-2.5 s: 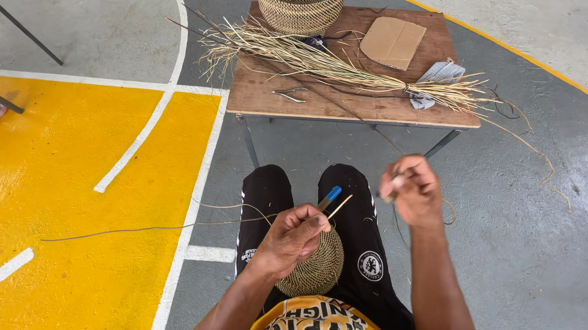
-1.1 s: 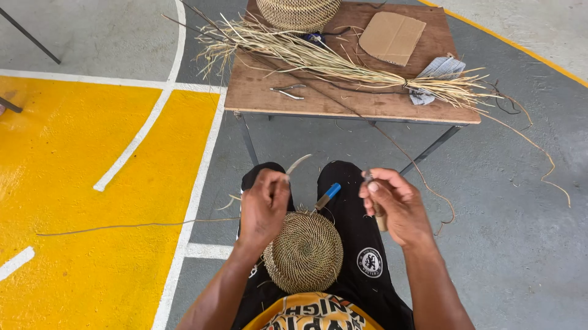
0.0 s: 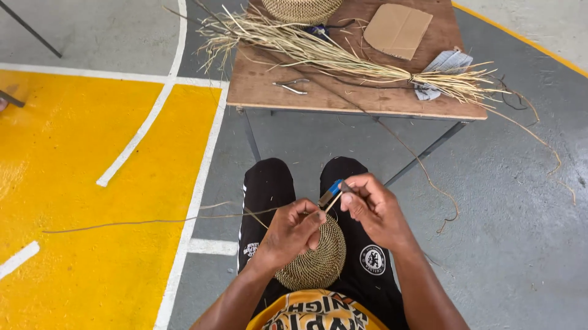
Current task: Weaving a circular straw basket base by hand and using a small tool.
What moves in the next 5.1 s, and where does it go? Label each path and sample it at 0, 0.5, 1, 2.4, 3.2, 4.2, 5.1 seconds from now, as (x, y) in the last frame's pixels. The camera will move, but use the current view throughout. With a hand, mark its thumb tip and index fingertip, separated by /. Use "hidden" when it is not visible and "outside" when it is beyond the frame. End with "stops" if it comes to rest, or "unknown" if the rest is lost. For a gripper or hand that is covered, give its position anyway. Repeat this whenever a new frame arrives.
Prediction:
wooden-handled knife: (357, 196) (355, 211) (357, 217) (342, 194) (334, 201) (338, 199) (329, 196)
pale straw weaving strand: (263, 224) (251, 234) (249, 232) (251, 225) (257, 213) stops
left hand: (320, 212)/(321, 224) (325, 214)/(324, 228) (320, 219)/(318, 232) (305, 207)/(302, 210) (319, 202)/(315, 199) stops
right hand: (346, 195)/(344, 187) (343, 215)/(341, 201) (349, 222)/(343, 209) (337, 191)/(336, 177) (330, 203)/(328, 196) (338, 201)/(331, 190) (330, 202)/(325, 192)

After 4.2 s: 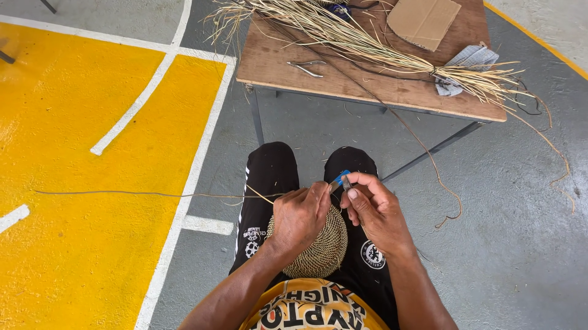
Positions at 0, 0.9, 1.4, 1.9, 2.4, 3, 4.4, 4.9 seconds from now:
round woven straw basket base: (317, 244) (317, 244) (317, 244) (317, 244) (317, 244) (317, 244) (312, 237) (307, 224)
wooden-handled knife: (350, 191) (342, 187) (341, 189) (359, 211) (369, 203) (361, 72) (370, 76) (370, 76)
awl with blue and wooden handle: (339, 181) (339, 181) (339, 181) (339, 181) (339, 181) (339, 181) (339, 194) (346, 230)
pale straw weaving strand: (264, 197) (264, 197) (263, 197) (263, 194) (262, 182) (310, 178) (287, 166) (307, 170)
left hand: (329, 192)/(323, 190) (329, 194)/(324, 189) (328, 196)/(322, 190) (323, 195)/(323, 200) (299, 203)/(299, 214) (300, 180)/(296, 179) (314, 207)/(312, 202) (308, 196)/(308, 193)
right hand: (350, 193)/(343, 181) (342, 193)/(337, 182) (342, 193)/(335, 183) (347, 188)/(337, 179) (360, 166)/(352, 170) (344, 75)/(351, 58) (334, 184)/(338, 180) (352, 215)/(356, 212)

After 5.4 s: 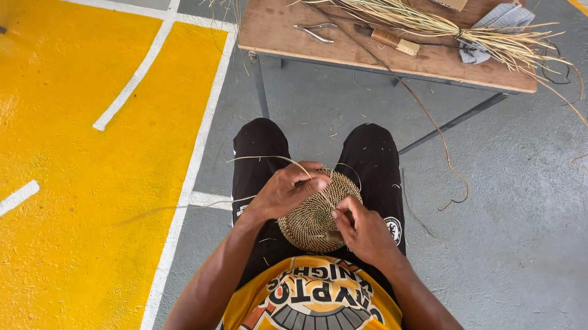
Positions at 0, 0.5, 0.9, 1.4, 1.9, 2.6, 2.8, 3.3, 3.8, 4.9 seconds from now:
awl with blue and wooden handle: (347, 217) (362, 218) (343, 210) (378, 176) (371, 175) (363, 178) stops
pale straw weaving strand: (294, 162) (282, 145) (278, 145) (378, 103) (384, 135) (374, 147) (376, 151) (376, 153) (370, 146) (373, 156)
left hand: (322, 187)/(327, 183) (319, 182)/(327, 183) (318, 182)/(328, 181) (319, 182)/(316, 179) (318, 183)/(315, 180) (319, 187)/(315, 183) (317, 187)/(315, 182) (317, 187)/(314, 181) (316, 186)/(314, 176) (317, 188)/(314, 182)
right hand: (337, 216)/(339, 217) (347, 210)/(343, 208) (333, 206)/(335, 198) (353, 170)/(353, 168) (352, 167)/(352, 165) (340, 180)/(339, 180) (341, 181)/(340, 181) stops

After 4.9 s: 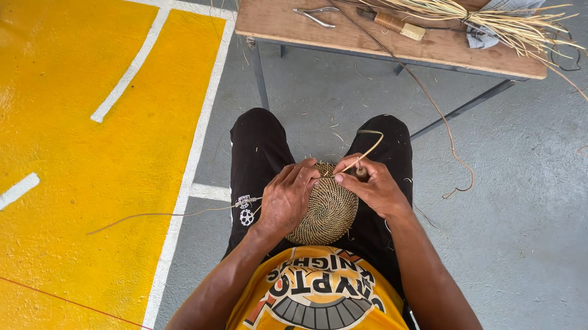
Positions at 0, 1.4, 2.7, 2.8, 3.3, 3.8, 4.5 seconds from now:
awl with blue and wooden handle: (361, 171) (335, 192) (327, 225) (341, 220) (357, 203) (374, 183) (361, 191)
pale straw weaving strand: (374, 147) (340, 146) (336, 156) (330, 161) (315, 190) (348, 165) (348, 209)
left hand: (316, 180)/(313, 174) (307, 177)/(304, 166) (307, 178)/(305, 173) (306, 181)/(304, 170) (308, 176)/(305, 176) (313, 186)/(327, 173) (315, 187)/(313, 182)
right hand: (338, 177)/(338, 173) (321, 180)/(324, 173) (318, 205)/(320, 205) (315, 210)/(322, 195) (267, 287)/(268, 280) (354, 169)/(349, 158) (340, 179)/(341, 172)

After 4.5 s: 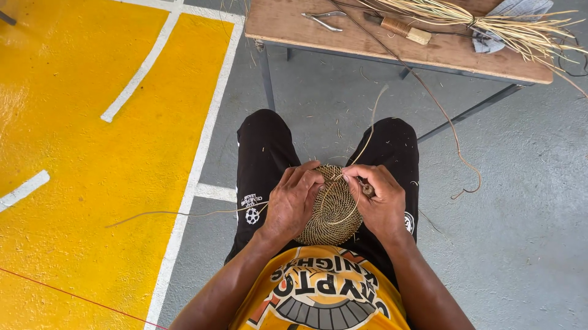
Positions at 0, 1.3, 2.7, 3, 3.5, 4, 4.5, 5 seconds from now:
awl with blue and wooden handle: (367, 190) (362, 176) (362, 180) (360, 183) (360, 184) (358, 180) (362, 178) (380, 179)
pale straw weaving strand: (353, 207) (354, 199) (352, 201) (353, 206) (352, 205) (351, 200) (353, 196) (363, 193)
right hand: (345, 178)/(346, 171) (340, 173)/(340, 168) (338, 179)/(337, 174) (338, 175)/(336, 169) (336, 179)/(335, 171) (337, 174)/(334, 168) (339, 172)/(339, 167) (361, 177)/(365, 166)

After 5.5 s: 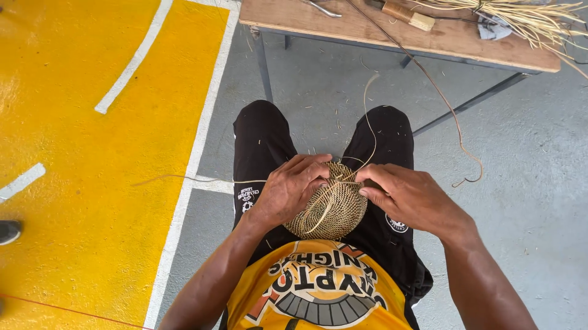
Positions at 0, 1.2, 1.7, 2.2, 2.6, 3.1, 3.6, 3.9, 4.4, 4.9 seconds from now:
round woven straw basket base: (326, 201) (327, 203) (327, 203) (322, 197) (319, 197) (313, 196) stops
awl with blue and wooden handle: (369, 185) (378, 169) (371, 168) (410, 173) (388, 166) (395, 177) (404, 192) (375, 177) (358, 187) (356, 183)
pale straw weaving strand: (331, 202) (348, 197) (354, 199) (356, 179) (370, 186) (295, 193) (360, 180) (329, 179) (338, 197) (337, 197)
left hand: (325, 183)/(324, 175) (326, 186)/(326, 181) (326, 185)/(326, 182) (326, 173)/(320, 169) (319, 173)/(314, 171) (307, 171)/(306, 161) (308, 171)/(304, 166) (307, 174)/(304, 172) stops
right hand: (362, 191)/(360, 179) (363, 186)/(349, 177) (355, 188)/(344, 179) (380, 159)/(387, 144) (363, 152)/(367, 133) (312, 207)/(307, 204) (377, 165)/(384, 147) (349, 161)/(346, 151) (338, 167)/(337, 161) (332, 168)/(332, 160)

